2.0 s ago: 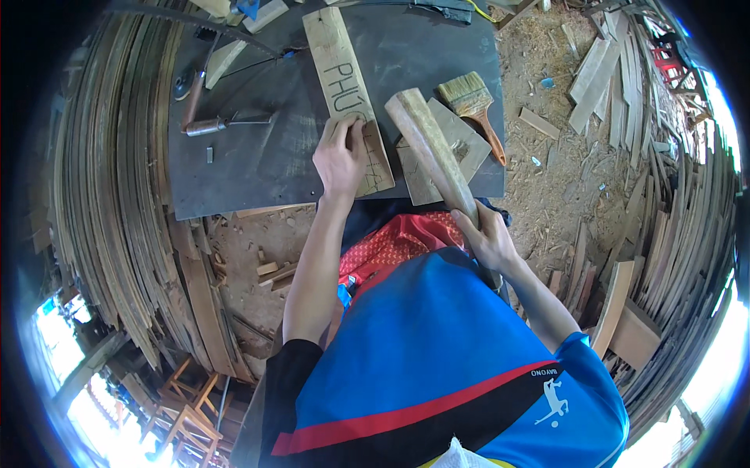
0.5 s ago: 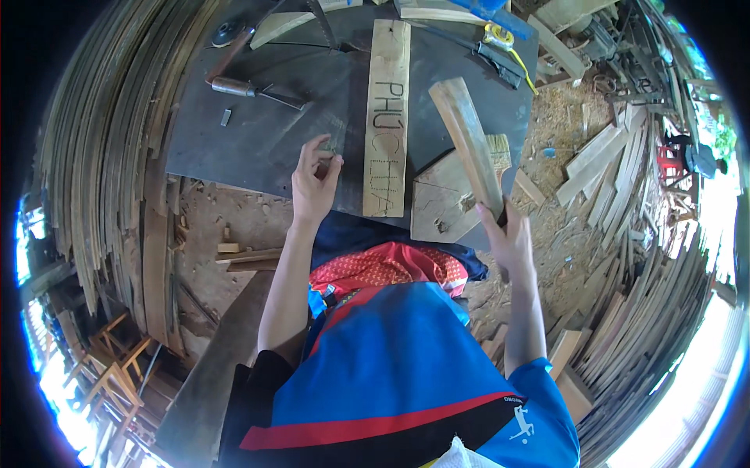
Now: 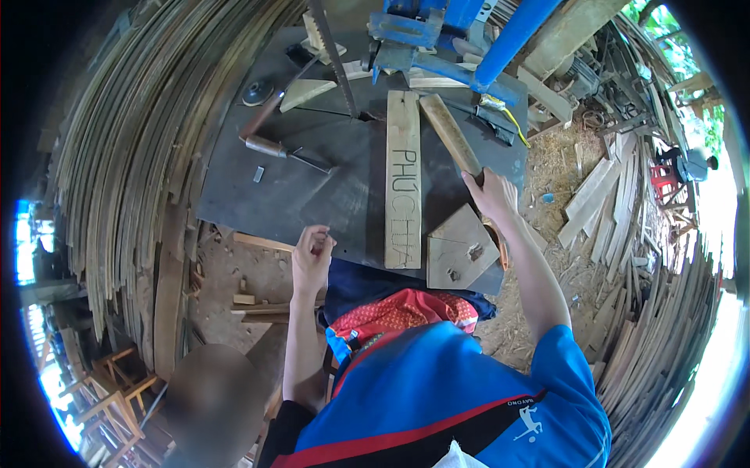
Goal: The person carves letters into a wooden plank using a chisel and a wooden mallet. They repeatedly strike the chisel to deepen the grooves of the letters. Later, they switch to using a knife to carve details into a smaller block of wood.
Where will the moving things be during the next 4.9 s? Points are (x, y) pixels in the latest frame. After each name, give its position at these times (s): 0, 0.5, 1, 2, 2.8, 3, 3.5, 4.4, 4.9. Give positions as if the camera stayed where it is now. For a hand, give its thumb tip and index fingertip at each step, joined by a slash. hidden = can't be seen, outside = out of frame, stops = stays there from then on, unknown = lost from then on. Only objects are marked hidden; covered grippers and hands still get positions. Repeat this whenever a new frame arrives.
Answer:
wooden plank with lettering: (403, 179) (403, 179) (409, 193) (324, 205) stops
long knife-like blade with black handle: (483, 122) (483, 122) (483, 122) (483, 122) (483, 122) (483, 122) (482, 118) (492, 176) (464, 211)
left hand: (328, 237)/(325, 228) (287, 240)/(285, 232) (292, 234)/(290, 226) (255, 231)/(249, 221) (442, 267)/(446, 250) (451, 301)/(455, 245) (465, 273)/(462, 225) (433, 253)/(435, 245) (460, 259)/(452, 277)
right hand: (464, 173)/(482, 182) (395, 201)/(431, 189) (402, 209)/(432, 198) (345, 221)/(344, 191) (501, 247)/(511, 237) (475, 207)/(491, 193) (501, 125)/(500, 120) (504, 201)/(504, 198) (470, 261)/(470, 250)

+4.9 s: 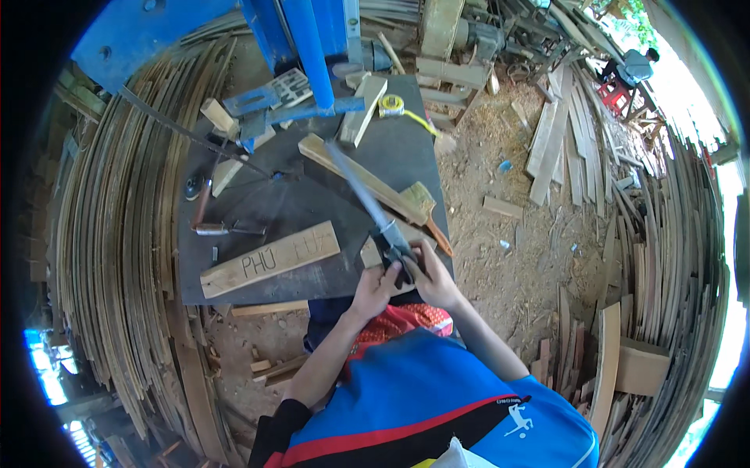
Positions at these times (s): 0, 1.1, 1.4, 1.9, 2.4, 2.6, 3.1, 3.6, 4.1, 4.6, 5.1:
angular wooden block with holes: (396, 252) (396, 252) (396, 252) (396, 252) (392, 266) (374, 277) (286, 233) (278, 235) (307, 221) (314, 215) (324, 209)
long knife-like blade with black handle: (380, 218) (349, 246) (402, 227) (452, 227) (424, 249) (414, 259) (350, 215) (363, 236) (373, 237) (366, 225) (365, 225)
left hand: (397, 262)/(400, 280) (376, 292)/(367, 279) (388, 292)/(376, 270) (411, 296)/(382, 235) (393, 257)/(365, 238) (374, 269)/(352, 244) (276, 238)/(256, 216) (282, 231)/(268, 210) (311, 225)/(288, 208) (318, 217)/(299, 202) (326, 211)/(311, 203)
right hand: (404, 260)/(402, 250) (378, 278)/(377, 276) (395, 267)/(396, 265) (458, 257)/(453, 261) (433, 280)/(435, 286) (427, 291)/(424, 297) (374, 244)/(371, 251) (388, 263)/(389, 271) (394, 266)/(396, 272) (384, 265)/(389, 258) (379, 265)/(387, 258)

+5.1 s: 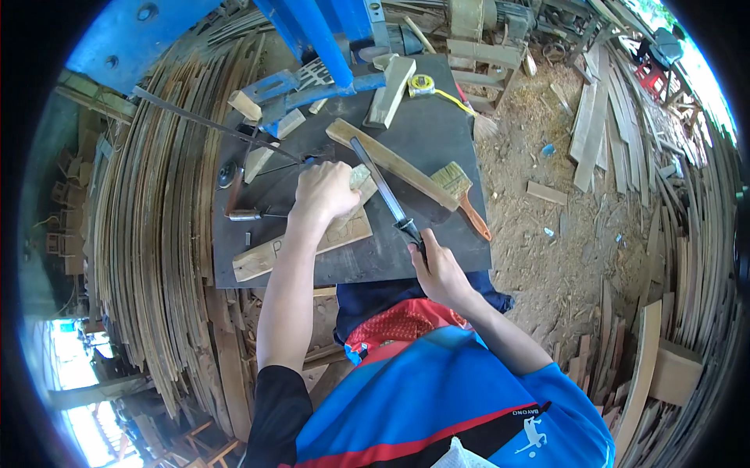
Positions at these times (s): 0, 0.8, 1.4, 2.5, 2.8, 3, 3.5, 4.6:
angular wooden block with holes: (352, 191) (357, 188) (353, 193) (342, 199) (344, 189) (341, 190) (334, 195) (335, 199)
long knife-like blade with black handle: (394, 207) (398, 202) (381, 205) (347, 203) (367, 210) (374, 221) (351, 204) (363, 217)
left hand: (356, 194)/(341, 187) (365, 184)/(344, 185) (356, 186)/(336, 186) (351, 203)/(330, 197) (349, 188)/(330, 189) (347, 191)/(330, 194) (343, 196)/(309, 170) (341, 196)/(321, 201)
right hand: (410, 249)/(420, 242) (416, 241)/(430, 243) (395, 235)/(408, 239) (365, 231)/(375, 229) (387, 234)/(400, 233) (398, 249)/(411, 250) (375, 234)/(384, 233) (387, 242)/(396, 242)

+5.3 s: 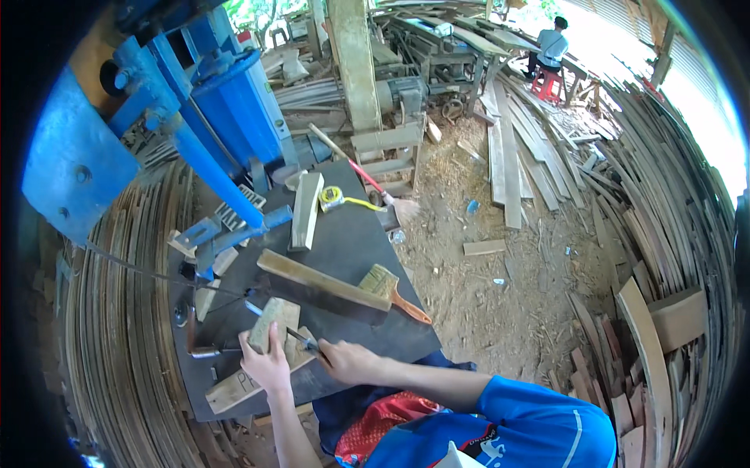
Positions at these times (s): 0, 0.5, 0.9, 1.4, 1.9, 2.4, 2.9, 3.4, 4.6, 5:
angular wooden block with holes: (275, 326) (284, 332) (292, 336) (292, 336) (286, 330) (286, 328) (289, 328) (287, 332) (284, 320) (283, 320)
long knife-like blade with black handle: (294, 333) (312, 342) (320, 337) (317, 338) (313, 341) (321, 345) (326, 347) (323, 349) (313, 335) (316, 337)
left hand: (274, 326)/(260, 335) (286, 335)/(265, 328) outside (370, 436)/(375, 428) (290, 332)/(269, 323) (287, 328)/(272, 336) (290, 329)/(274, 339) (287, 333)/(270, 342) (286, 323)/(269, 327) (284, 322)/(268, 327)
right hand: (318, 356)/(325, 355) (342, 363)/(351, 359) (351, 359)/(362, 354) (348, 359)/(360, 354) (343, 360)/(353, 358) (349, 367)/(360, 363) (354, 370)/(363, 366) (353, 373)/(363, 369) (339, 356)/(349, 352) (343, 361)/(353, 356)

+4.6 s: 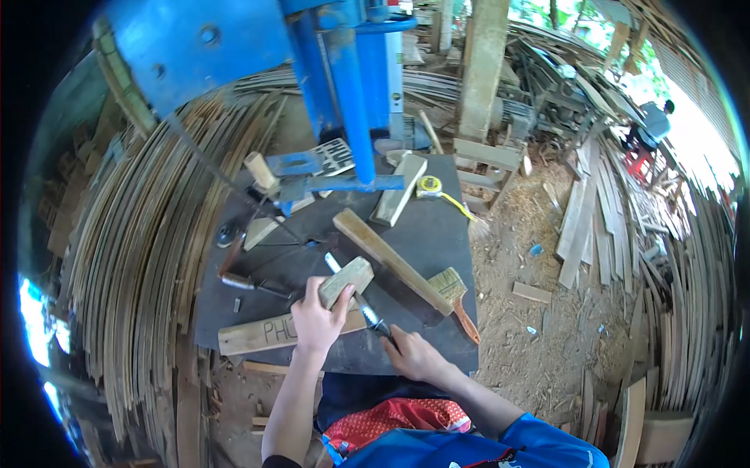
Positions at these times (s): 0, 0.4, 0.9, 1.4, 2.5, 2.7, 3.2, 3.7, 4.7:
long knife-like blade with black handle: (366, 309) (368, 312) (360, 306) (357, 301) (351, 295) (364, 316) (362, 314) (358, 307) (351, 299)
right hand: (383, 339)/(393, 339) (385, 346)/(395, 345) (374, 341)/(385, 341) (371, 338)/(382, 337) (366, 330)/(377, 330) (379, 351)/(389, 350) (377, 348)/(388, 348) (375, 338)/(383, 341) (368, 332)/(377, 336)

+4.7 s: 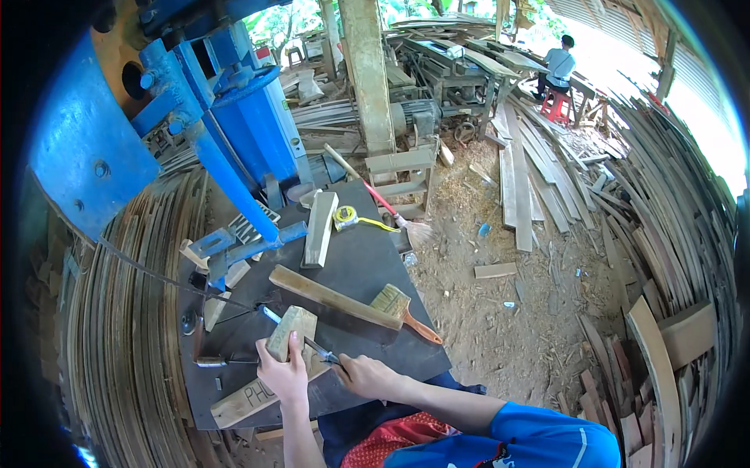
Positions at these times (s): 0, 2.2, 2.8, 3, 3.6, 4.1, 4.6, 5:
long knife-like blade with black handle: (309, 343) (334, 352) (342, 337) (337, 336) (335, 352) (330, 357) stops
left hand: (293, 332)/(276, 341) (303, 332)/(288, 337) (313, 329)/(297, 332) (311, 327)/(294, 331) (304, 327)/(287, 330) (291, 332)/(275, 337) (291, 327)/(273, 331) (288, 329)/(270, 330)
right hand: (335, 368)/(346, 368) (359, 373)/(371, 372) (366, 356)/(379, 359) (357, 356)/(371, 359) (363, 377)/(368, 372) (354, 382)/(367, 384) (359, 379)/(371, 379) (353, 377)/(367, 378)

